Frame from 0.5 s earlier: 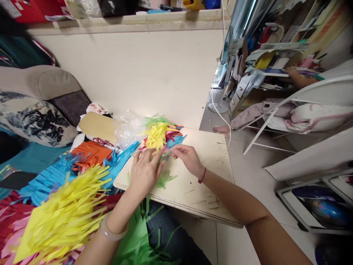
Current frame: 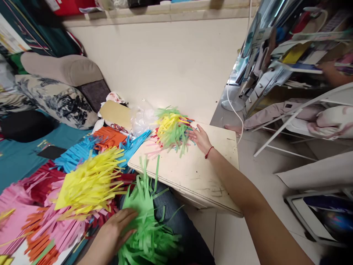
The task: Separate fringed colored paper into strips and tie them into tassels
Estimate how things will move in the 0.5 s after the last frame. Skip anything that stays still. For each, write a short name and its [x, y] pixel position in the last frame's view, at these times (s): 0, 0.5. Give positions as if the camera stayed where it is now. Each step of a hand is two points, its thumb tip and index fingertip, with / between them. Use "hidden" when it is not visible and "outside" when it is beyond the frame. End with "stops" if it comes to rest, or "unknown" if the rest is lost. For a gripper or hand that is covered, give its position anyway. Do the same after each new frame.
left hand: [134, 223]/[138, 214] [129, 214]/[128, 201]

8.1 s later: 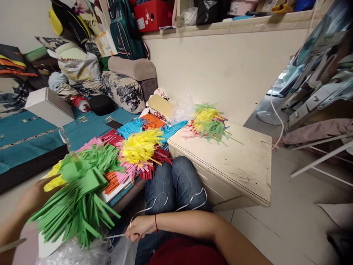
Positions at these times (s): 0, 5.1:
folded green fringed paper sheet: [77, 202] [98, 185]
thin white ribbon: [152, 206] [200, 197]
left hand: [68, 178]/[63, 179] [153, 148]/[150, 154]
right hand: [126, 238]/[129, 239] [203, 211]/[201, 227]

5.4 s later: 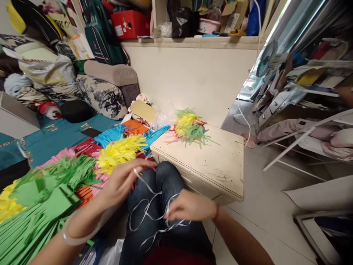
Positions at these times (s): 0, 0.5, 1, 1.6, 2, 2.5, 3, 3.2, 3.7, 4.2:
thin white ribbon: [152, 213] [173, 210] [178, 207] [188, 184] [165, 210] [174, 204] [167, 182] [168, 182] [173, 177] [175, 178]
left hand: [142, 166]/[154, 165] [166, 225]/[172, 228] [167, 228]/[168, 231] [183, 141]/[178, 150] [149, 187]/[149, 189] [190, 184]/[188, 187] [156, 187]/[157, 188] [175, 165]/[180, 163] [184, 158]/[185, 162] [187, 160]/[189, 164]
right hand: [165, 224]/[161, 224] [180, 159]/[171, 170] [187, 154]/[181, 168] [194, 157]/[193, 165] unknown

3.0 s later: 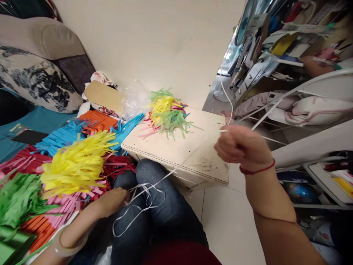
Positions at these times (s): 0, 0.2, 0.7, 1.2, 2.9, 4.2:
thin white ribbon: [145, 195] [142, 201] [147, 196] [152, 192] [173, 171] [179, 166]
left hand: [137, 193]/[138, 192] [151, 173]/[159, 166] [161, 162]/[165, 163] [166, 163]/[170, 164] [195, 116]/[193, 113] unknown
right hand: [217, 138]/[224, 154] [170, 162]/[174, 171] [178, 150]/[185, 159] [176, 157]/[181, 165] [206, 115]/[205, 117] [202, 117]/[200, 119]

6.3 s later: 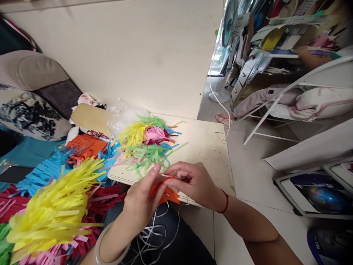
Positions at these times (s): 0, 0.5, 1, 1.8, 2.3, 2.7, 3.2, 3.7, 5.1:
thin white ribbon: [153, 236] [157, 227] [164, 211] [159, 223] [163, 216] [165, 215] [162, 213] [160, 219] [164, 224]
orange paper tassel: hidden [133, 195] [137, 188] stops
orange paper tassel: hidden hidden hidden [174, 124] [174, 100] [181, 122] [191, 113] [191, 125] [191, 125]
blue paper tassel: hidden hidden hidden [184, 139] [184, 139] [184, 139] [184, 139] [193, 140] [185, 181]
left hand: [164, 182]/[156, 166] [137, 199]/[139, 202] [174, 141]/[173, 143] [167, 108]/[164, 107] [132, 50]/[129, 45] [170, 123]/[170, 116] [178, 108]/[176, 111] [191, 141]/[192, 141] [173, 173]/[174, 156]
right hand: [166, 181]/[165, 176] [252, 114]/[245, 123] [205, 138]/[202, 142] [204, 136]/[200, 140] [206, 135]/[203, 139] [208, 135]/[204, 139] [207, 135]/[203, 139] [209, 134]/[205, 138] [178, 165]/[176, 170]

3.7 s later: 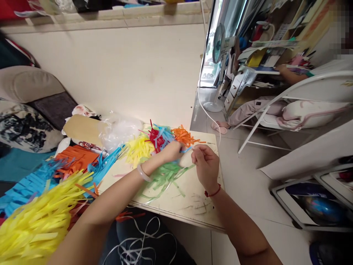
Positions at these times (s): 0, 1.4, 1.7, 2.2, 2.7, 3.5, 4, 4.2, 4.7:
thin white ribbon: [142, 241] [145, 248] [143, 252] [134, 257] [137, 241] [131, 247] outside outside outside
blue paper tassel: [182, 152] [167, 199] [167, 198] [149, 175] [103, 190] stops
red paper tassel: [156, 138] [156, 138] [156, 138] [156, 138] [156, 138] [139, 113] [145, 241] [137, 248] [132, 248]
left hand: [182, 151]/[184, 152] [161, 188]/[162, 170] [161, 186]/[161, 162] [136, 168]/[145, 161] [142, 139]/[140, 140] [131, 98]/[135, 96] [144, 199]/[145, 174] [144, 204]/[146, 178] [143, 212]/[145, 182]
right hand: [196, 147]/[193, 151] [164, 180]/[163, 185] [163, 183]/[158, 175] [188, 167]/[189, 173] [220, 144]/[219, 147] [190, 163]/[189, 164] [154, 189]/[157, 200] [150, 192]/[154, 201] [147, 198]/[147, 199]

